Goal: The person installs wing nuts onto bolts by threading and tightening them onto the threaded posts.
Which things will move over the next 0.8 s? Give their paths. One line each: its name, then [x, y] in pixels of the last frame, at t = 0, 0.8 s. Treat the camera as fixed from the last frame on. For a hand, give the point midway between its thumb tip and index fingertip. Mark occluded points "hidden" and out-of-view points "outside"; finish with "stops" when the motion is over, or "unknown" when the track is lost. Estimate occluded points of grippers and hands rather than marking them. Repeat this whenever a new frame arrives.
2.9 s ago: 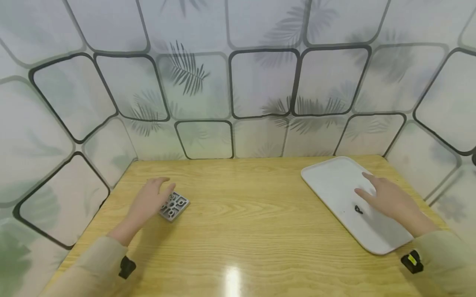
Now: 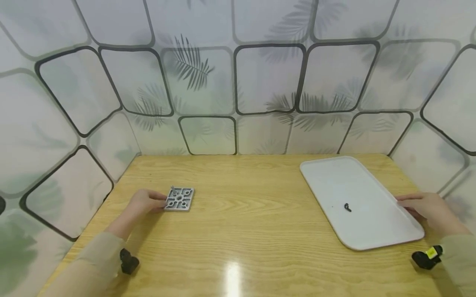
square metal plate with bolt: [179, 199] [193, 200]
small black wing nut: [347, 207] [336, 204]
left hand: [166, 201] [181, 202]

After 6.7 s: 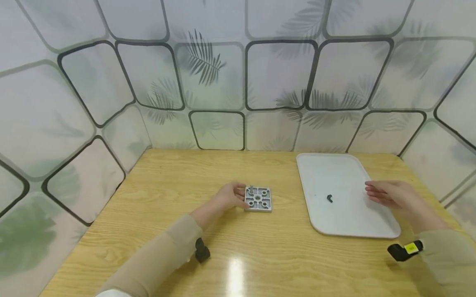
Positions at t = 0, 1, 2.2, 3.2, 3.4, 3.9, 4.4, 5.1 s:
small black wing nut: [329, 198] [329, 198] hidden hidden [332, 194] [326, 189] [320, 185] [305, 182]
right hand: [368, 182] [336, 185] [327, 197] [332, 193] [333, 193] [326, 189] [322, 185] [307, 182]

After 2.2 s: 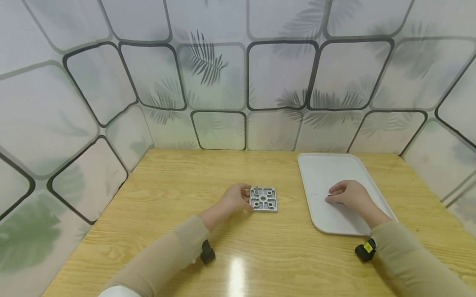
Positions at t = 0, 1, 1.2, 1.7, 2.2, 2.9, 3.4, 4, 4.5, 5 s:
small black wing nut: hidden hidden [333, 193] [327, 188] [321, 185] [306, 181] [299, 179] [289, 177] [282, 176] [274, 176]
right hand: [328, 196] [333, 192] [334, 192] [327, 188] [323, 184] [308, 181] [299, 177] [290, 176] [284, 176] [275, 176]

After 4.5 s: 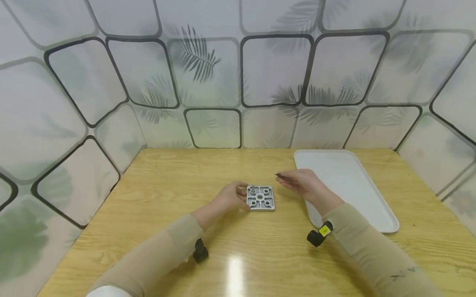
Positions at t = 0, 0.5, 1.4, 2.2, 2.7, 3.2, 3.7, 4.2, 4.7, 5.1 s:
small black wing nut: [278, 174] [270, 175] [257, 182] [254, 183] [253, 182] [252, 183] stops
right hand: [280, 175] [271, 175] [259, 180] [255, 181] [254, 181] [253, 182] [252, 183] [252, 183] [251, 192] [251, 192]

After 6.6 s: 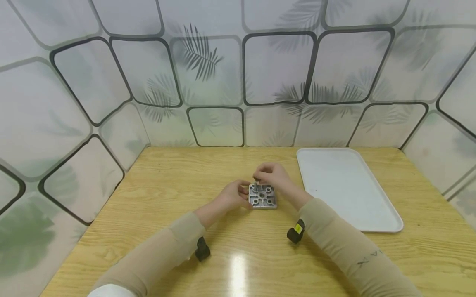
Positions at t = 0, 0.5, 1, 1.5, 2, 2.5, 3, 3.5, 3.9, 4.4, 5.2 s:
right hand: [254, 175] [255, 177] [254, 180] [255, 182] stops

